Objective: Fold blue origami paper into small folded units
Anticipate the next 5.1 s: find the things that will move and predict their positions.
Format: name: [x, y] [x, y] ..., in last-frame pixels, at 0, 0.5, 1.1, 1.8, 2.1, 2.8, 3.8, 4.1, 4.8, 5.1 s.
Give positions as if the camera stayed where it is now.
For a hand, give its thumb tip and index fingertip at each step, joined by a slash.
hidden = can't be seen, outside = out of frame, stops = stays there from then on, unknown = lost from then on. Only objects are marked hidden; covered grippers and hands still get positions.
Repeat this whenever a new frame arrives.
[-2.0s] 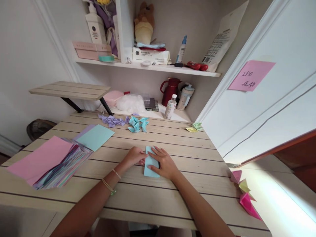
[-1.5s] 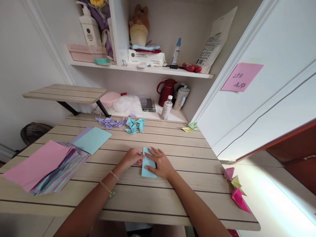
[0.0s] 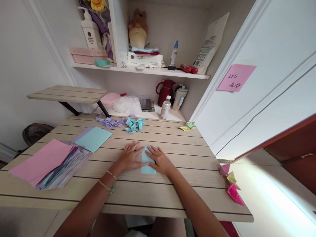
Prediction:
light blue origami paper sheet: [148, 161] [148, 160] [149, 160] [151, 160] [151, 158] [151, 158] [149, 164] [147, 166] [149, 150] [144, 160]
right hand: [148, 166]/[146, 152] [154, 168]/[151, 152] [155, 171]/[151, 147] [158, 156]/[157, 151] [156, 163]/[155, 164] [155, 143]/[155, 144] [149, 158]/[153, 148] [148, 161]/[148, 155] [153, 150]/[152, 147] [153, 153]/[150, 155]

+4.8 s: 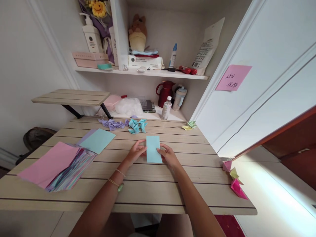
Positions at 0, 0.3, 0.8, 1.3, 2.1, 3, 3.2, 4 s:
light blue origami paper sheet: [154, 149] [149, 160] [156, 148] [155, 149] [155, 150] [154, 149] [153, 149] [152, 154]
left hand: [148, 148]/[147, 142] [147, 152]/[148, 152] [149, 150]/[150, 148] [150, 150]/[149, 150] [151, 152]/[150, 152] [150, 151]/[149, 151] [150, 151]/[148, 152] [149, 159]/[150, 151]
right hand: [157, 149]/[156, 147] [158, 152]/[154, 154] [158, 148]/[160, 143] [156, 152]/[158, 143] [155, 154]/[159, 144] [156, 151]/[158, 145] [156, 152]/[159, 146] [154, 156]/[157, 150]

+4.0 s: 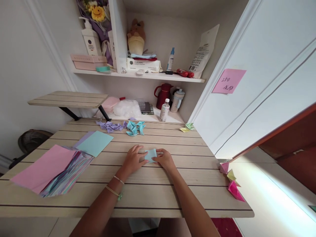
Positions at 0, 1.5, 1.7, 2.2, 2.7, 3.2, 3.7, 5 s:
light blue origami paper sheet: [150, 156] [153, 156] [153, 156] [152, 155] [149, 158] [148, 155] [154, 149] [149, 147]
left hand: [147, 161]/[148, 153] [150, 161]/[156, 154] [151, 160]/[155, 154] [149, 161]/[157, 156] [147, 157]/[148, 151] [144, 149]/[145, 147] [149, 152]/[149, 146] [150, 152]/[149, 146]
right hand: [153, 159]/[155, 152] [159, 156]/[160, 159] [159, 154]/[160, 157] [158, 148]/[159, 151] [154, 161]/[154, 151] [155, 156]/[153, 155] [158, 147]/[159, 145] [155, 149]/[158, 142]

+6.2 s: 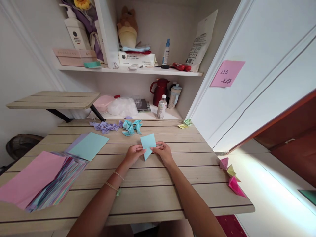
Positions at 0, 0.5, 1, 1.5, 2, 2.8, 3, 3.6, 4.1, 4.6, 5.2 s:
light blue origami paper sheet: [148, 145] [149, 145] [150, 150] [153, 142] [148, 141] [149, 142] [150, 141] [144, 152] [144, 156] [144, 154] [147, 151]
left hand: [147, 151]/[147, 148] [147, 151]/[147, 147] [147, 155]/[143, 146] [151, 149]/[149, 149] [147, 147]/[148, 148] [137, 143]/[136, 144] [138, 143]/[137, 144] [138, 147]/[140, 142] [142, 170]/[145, 153] [144, 163]/[144, 145] [145, 155]/[144, 142]
right hand: [153, 149]/[156, 145] [154, 149]/[156, 145] [152, 157]/[152, 151] [152, 146]/[154, 144] [150, 148]/[152, 143] [148, 149]/[153, 147] [150, 148]/[155, 144] [153, 155]/[149, 156] [150, 163]/[149, 157] [151, 154]/[151, 145] [151, 152]/[152, 148]

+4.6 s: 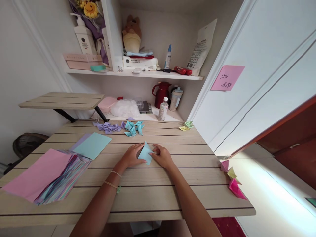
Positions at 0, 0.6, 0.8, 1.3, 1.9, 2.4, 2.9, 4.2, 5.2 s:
light blue origami paper sheet: [146, 154] [148, 152] [148, 153] [144, 153] [147, 147] [146, 147] [147, 148] [150, 150] [149, 159]
left hand: [145, 163]/[146, 145] [146, 155]/[146, 142] [147, 152]/[143, 139] [144, 149]/[144, 145] [147, 152]/[146, 144] [147, 151]/[146, 144] [147, 152]/[146, 144] [150, 154]/[148, 147] [150, 159]/[147, 159]
right hand: [152, 155]/[153, 146] [152, 152]/[153, 149] [152, 151]/[151, 149] [152, 157]/[150, 156] [153, 151]/[156, 144] [154, 150]/[157, 144] [154, 150]/[157, 145] [158, 149]/[162, 146] [155, 163]/[150, 158]

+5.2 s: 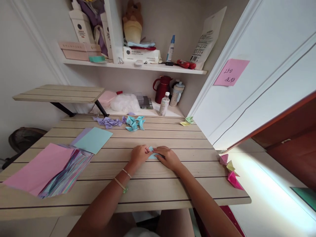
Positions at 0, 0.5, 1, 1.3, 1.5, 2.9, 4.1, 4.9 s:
light blue origami paper sheet: [152, 153] [151, 153] [151, 153] [151, 153] [151, 153] [153, 154] [149, 148] [152, 143]
left hand: [152, 154]/[149, 154] [151, 154]/[148, 153] [151, 154]/[148, 152] [151, 154]/[148, 152] [152, 154]/[149, 152] [153, 157]/[152, 147] [151, 151]/[150, 144] [149, 146]/[148, 141]
right hand: [157, 157]/[152, 152] [156, 158]/[152, 152] [157, 157]/[152, 152] [156, 157]/[152, 152] [156, 158]/[152, 153] [159, 150]/[157, 153] [155, 144]/[153, 142] [158, 140]/[156, 135]

